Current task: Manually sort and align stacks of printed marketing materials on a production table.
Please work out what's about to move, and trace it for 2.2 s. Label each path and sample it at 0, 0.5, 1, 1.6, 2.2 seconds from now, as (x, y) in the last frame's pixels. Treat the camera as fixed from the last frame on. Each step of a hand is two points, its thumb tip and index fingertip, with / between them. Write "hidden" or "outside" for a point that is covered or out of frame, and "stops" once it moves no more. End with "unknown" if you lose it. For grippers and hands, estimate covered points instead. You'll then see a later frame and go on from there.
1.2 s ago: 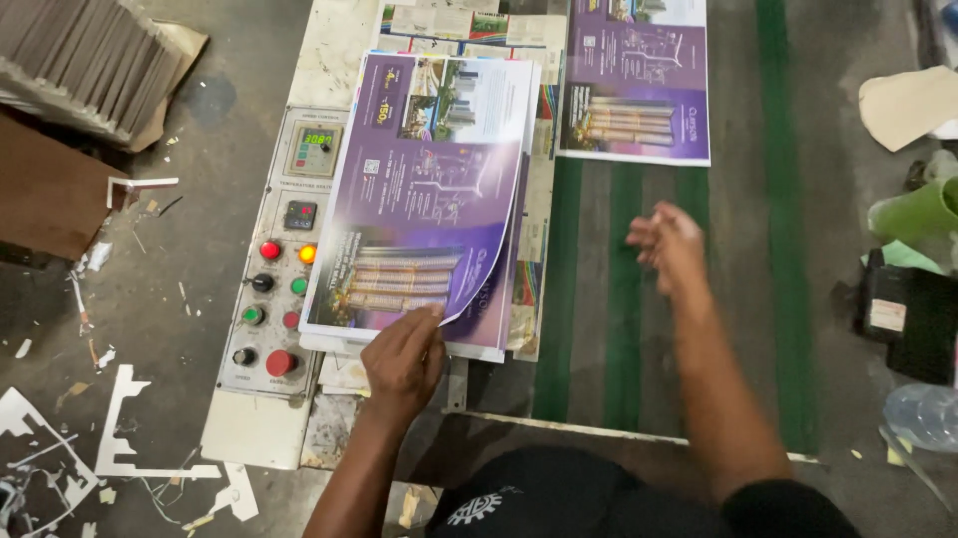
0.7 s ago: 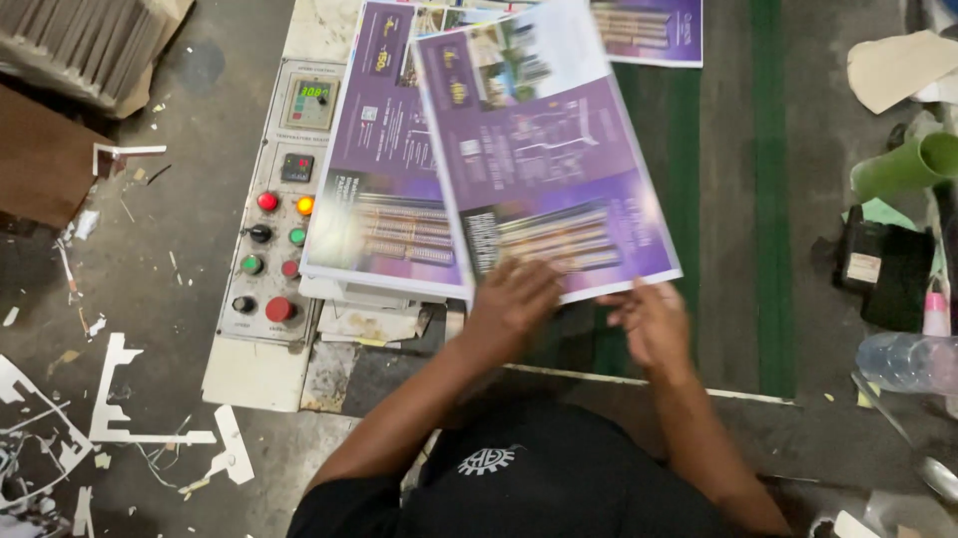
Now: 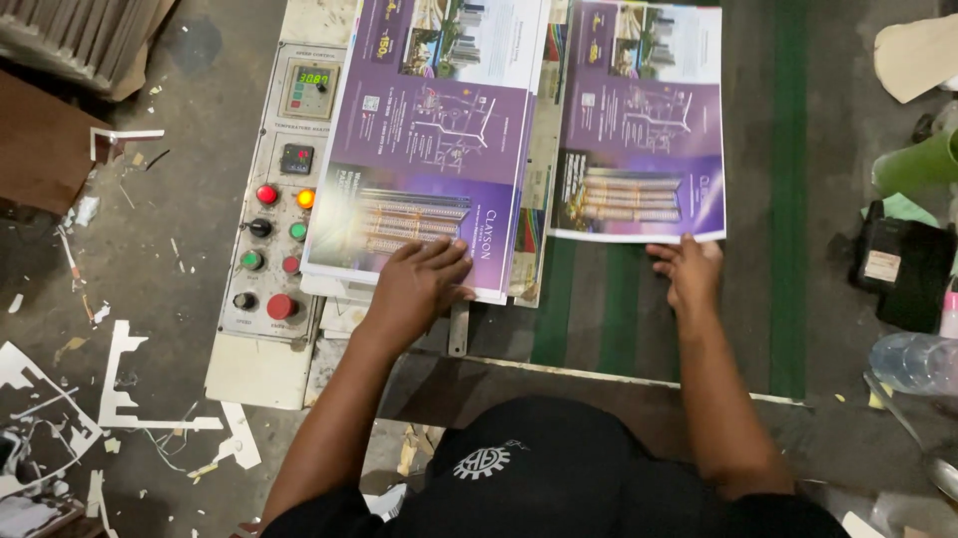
purple printed brochure sheet: (641, 123) (643, 37) (673, 9) hidden hidden
purple printed brochure sheet: (430, 138) (424, 133) (504, 130) (649, 146) (644, 51)
purple printed brochure sheet: hidden hidden (365, 126) (365, 126) (427, 132)
left hand: (471, 293)/(468, 258) (462, 279)/(458, 269) (565, 305)/(571, 279) (476, 283)/(467, 237) (451, 279)/(461, 261)
right hand: (689, 232)/(680, 227) (692, 123)/(674, 124) (583, 287)/(568, 275) (705, 258)/(701, 252) (697, 163)/(694, 166)

